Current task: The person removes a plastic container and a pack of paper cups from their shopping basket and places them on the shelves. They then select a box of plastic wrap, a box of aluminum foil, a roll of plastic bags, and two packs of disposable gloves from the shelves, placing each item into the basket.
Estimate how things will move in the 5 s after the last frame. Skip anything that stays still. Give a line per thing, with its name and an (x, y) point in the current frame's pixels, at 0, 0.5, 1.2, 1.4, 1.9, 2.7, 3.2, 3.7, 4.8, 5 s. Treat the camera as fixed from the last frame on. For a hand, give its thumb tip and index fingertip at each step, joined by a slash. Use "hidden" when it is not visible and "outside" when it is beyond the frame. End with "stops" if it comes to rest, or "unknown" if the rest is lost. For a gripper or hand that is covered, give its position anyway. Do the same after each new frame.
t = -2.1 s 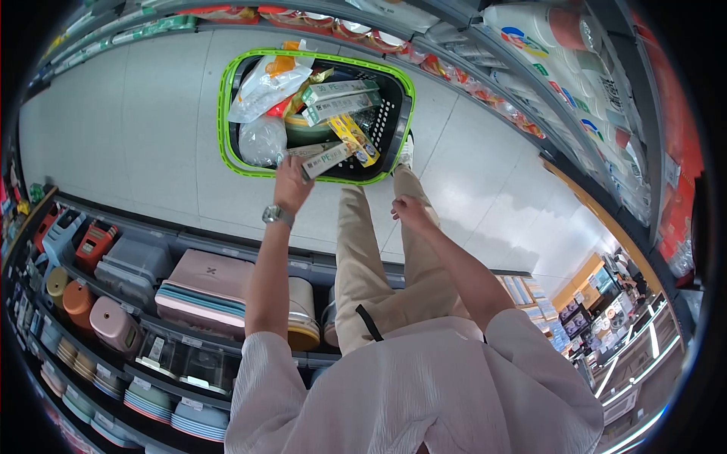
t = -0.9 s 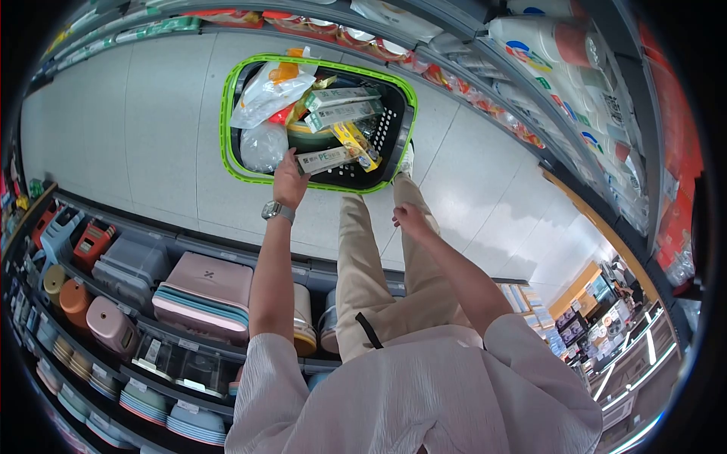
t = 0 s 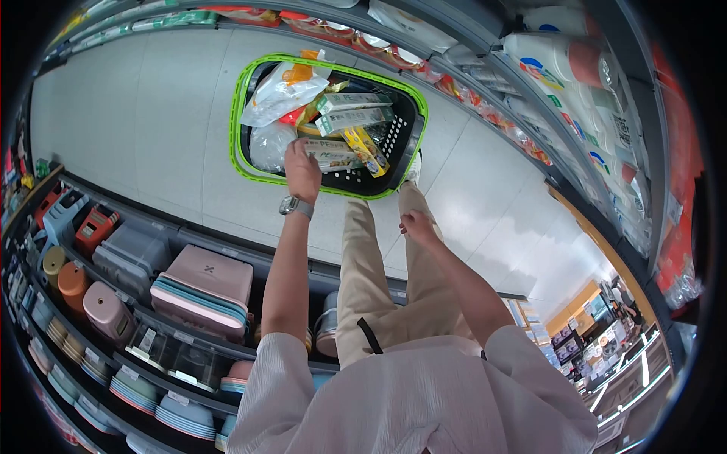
black shopping basket with green rim and handle: (328, 126) (328, 126) (328, 126) (328, 126) (328, 126) (328, 126) (328, 126) (326, 125) (335, 146) (327, 140)
white and green PE plastic wrap box: (337, 165) (337, 165) (337, 165) (317, 170) (323, 182) (327, 182) (309, 175) stops
left hand: (310, 156)/(305, 137) (336, 171)/(332, 158) (291, 175)/(286, 161) (302, 174)/(288, 158) (329, 189)/(310, 177) (337, 201)/(324, 181) (274, 154)/(265, 135) (237, 174)/(223, 179) (512, 301)/(486, 286) (503, 282)/(474, 269)
right hand: (401, 215)/(401, 219) (404, 216)/(403, 220) (413, 214)/(412, 217) (411, 214)/(409, 217) (407, 217)/(407, 219) (404, 214)/(404, 217) (399, 211)/(399, 213) (390, 198)/(387, 195) (546, 241)/(550, 224) (543, 243)/(545, 228)

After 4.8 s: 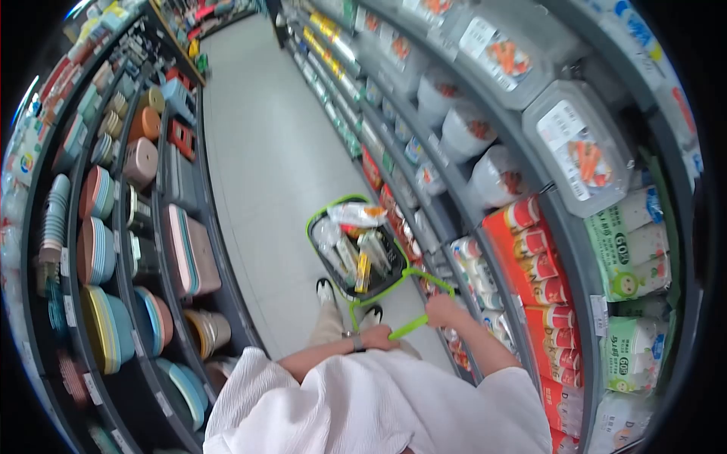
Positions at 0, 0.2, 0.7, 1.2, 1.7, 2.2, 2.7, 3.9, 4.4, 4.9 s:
black shopping basket with green rim and handle: (358, 250) (357, 245) (354, 241) (349, 227) (336, 210) (314, 189) (305, 187) (300, 147) (301, 131) (295, 114)
left hand: (399, 344)/(385, 341) (397, 342)/(382, 340) (396, 337)/(384, 338) (394, 320)/(379, 323) (367, 297)/(356, 297) (315, 287)/(308, 283) (303, 287)/(300, 285) (299, 230)/(297, 232) (304, 206)/(298, 209) (301, 181)/(296, 184)
right hand: (430, 319)/(435, 315) (428, 320)/(432, 316) (428, 311)/(431, 308) (424, 297)/(427, 294) (399, 276)/(402, 274) (350, 275)/(348, 273) (335, 272)/(336, 269) (331, 211)/(334, 213) (333, 192)/(337, 191) (327, 164)/(331, 164)

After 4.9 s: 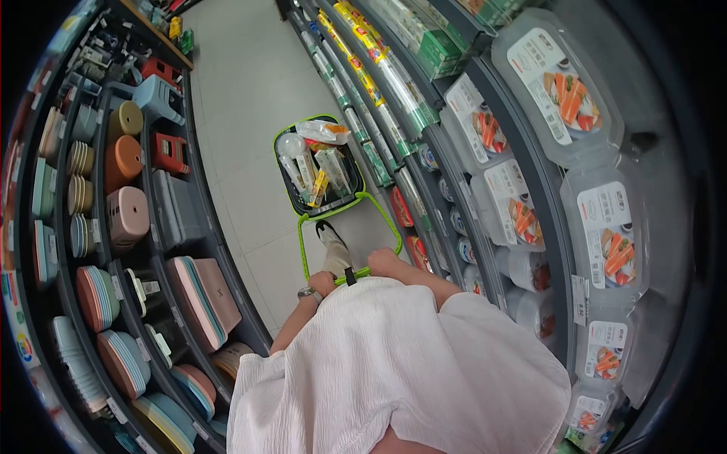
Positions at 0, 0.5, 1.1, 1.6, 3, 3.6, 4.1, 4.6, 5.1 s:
black shopping basket with green rim and handle: (319, 167) (301, 129) (296, 120) (299, 110) (294, 113) (304, 131) stops
white and green PE plastic wrap box: (306, 171) (306, 171) (306, 171) (306, 171) (306, 171) (306, 171) (306, 171) (286, 118) (255, 68)
left hand: (342, 285)/(333, 281) (312, 231)/(306, 230) (298, 214)/(293, 212) (260, 145)/(256, 145) (253, 104)/(253, 100) (261, 111)/(259, 107) (281, 118)/(288, 109) (279, 127)/(283, 123) (242, 96)/(236, 91)
right hand: (373, 270)/(376, 268) (351, 213)/(354, 210) (335, 198)/(336, 190) (307, 126)/(309, 121) (305, 74)/(318, 65) (298, 160)/(299, 161) (304, 153)/(305, 156) (304, 158)/(305, 162) (300, 131)/(303, 140)

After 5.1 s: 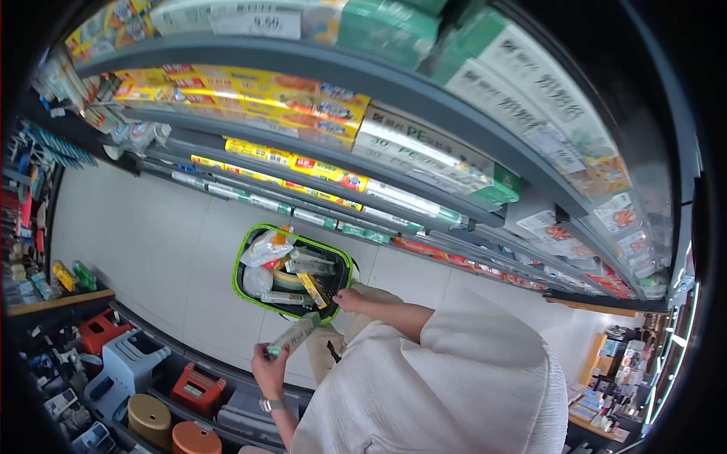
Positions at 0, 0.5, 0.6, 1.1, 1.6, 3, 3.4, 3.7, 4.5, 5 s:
white and green PE plastic wrap box: (293, 336) (303, 324) (304, 321) (337, 320) (350, 336) (474, 183) (461, 163) (455, 151) stops
left hand: (285, 349)/(269, 349) (257, 363)/(247, 345) (261, 364)/(250, 342) (267, 343)/(256, 321) (270, 365)/(258, 337) (408, 195)/(386, 155) (408, 169)/(383, 125) (412, 172)/(381, 132) (284, 358)/(286, 358) (297, 352)/(299, 352)
right hand: (331, 299)/(338, 300) (363, 279)/(345, 300) (367, 289)/(355, 296) (414, 326)/(409, 314) (433, 355)/(433, 331) (536, 248)/(550, 232) (524, 217)/(545, 206) (513, 208)/(539, 197) (399, 322)/(398, 319) (357, 326)/(360, 325)

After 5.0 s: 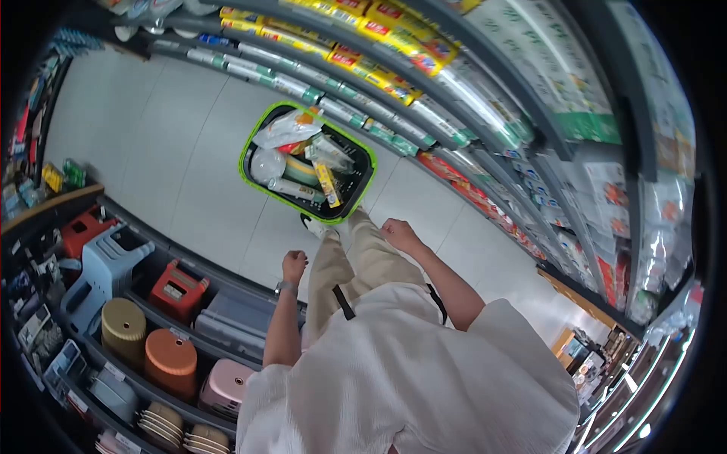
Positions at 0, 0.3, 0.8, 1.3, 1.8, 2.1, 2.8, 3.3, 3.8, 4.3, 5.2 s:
white and green PE plastic wrap box: (327, 159) (327, 159) (327, 159) (328, 160) (327, 163) (336, 160) (328, 169) (319, 217) (336, 221) (434, 217) (464, 204)
left hand: (301, 252)/(303, 252) (312, 224)/(311, 225) (304, 150)/(295, 158) (318, 150)/(304, 154) (319, 158)/(304, 155) (327, 141)/(315, 137) (329, 184)/(309, 174) (267, 258)/(251, 250) (255, 293)/(246, 270) (312, 275)/(312, 234) (355, 304)/(343, 245)
right hand: (382, 230)/(384, 230) (359, 206)/(361, 210) (352, 195)/(354, 199) (354, 200)/(355, 204) (352, 196)/(354, 200) (352, 203)/(354, 206) (370, 214)/(369, 215) (393, 202)/(372, 212) (440, 231)/(421, 229) (532, 296)/(525, 278) (553, 299)/(557, 267)

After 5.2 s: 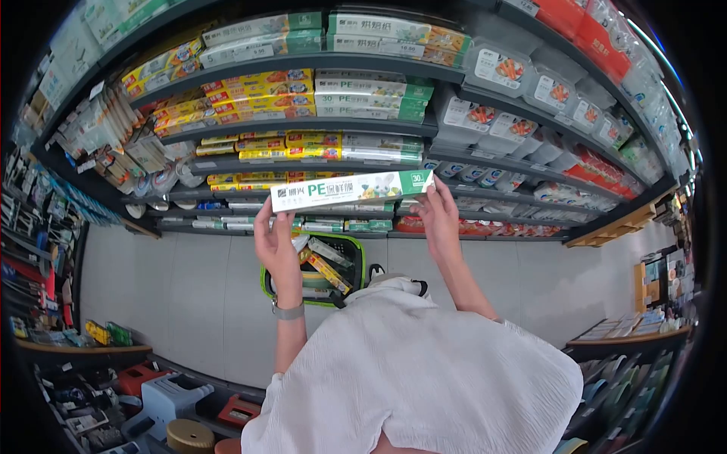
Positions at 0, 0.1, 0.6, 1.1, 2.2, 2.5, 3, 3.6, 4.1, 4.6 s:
white and green PE plastic wrap box: (352, 191) (353, 186) (351, 186) (368, 178) (384, 92) (385, 85) (377, 84) (376, 80) stops
left hand: (283, 214)/(272, 198) (281, 211)/(273, 195) (279, 208)/(269, 195) (305, 204)/(287, 181) (331, 96)/(314, 85) (337, 94)/(320, 77) (337, 86)/(320, 69) (343, 89)/(322, 74) (322, 156)/(314, 147) (306, 330)/(307, 332)
right hand: (433, 187)/(428, 175) (434, 186)/(429, 173) (432, 181)/(431, 167) (448, 171)/(450, 160) (433, 116)/(451, 102) (432, 106)/(450, 91) (424, 91)/(436, 78) (420, 91)/(435, 80) (418, 131)/(423, 121) (413, 252)/(413, 255)

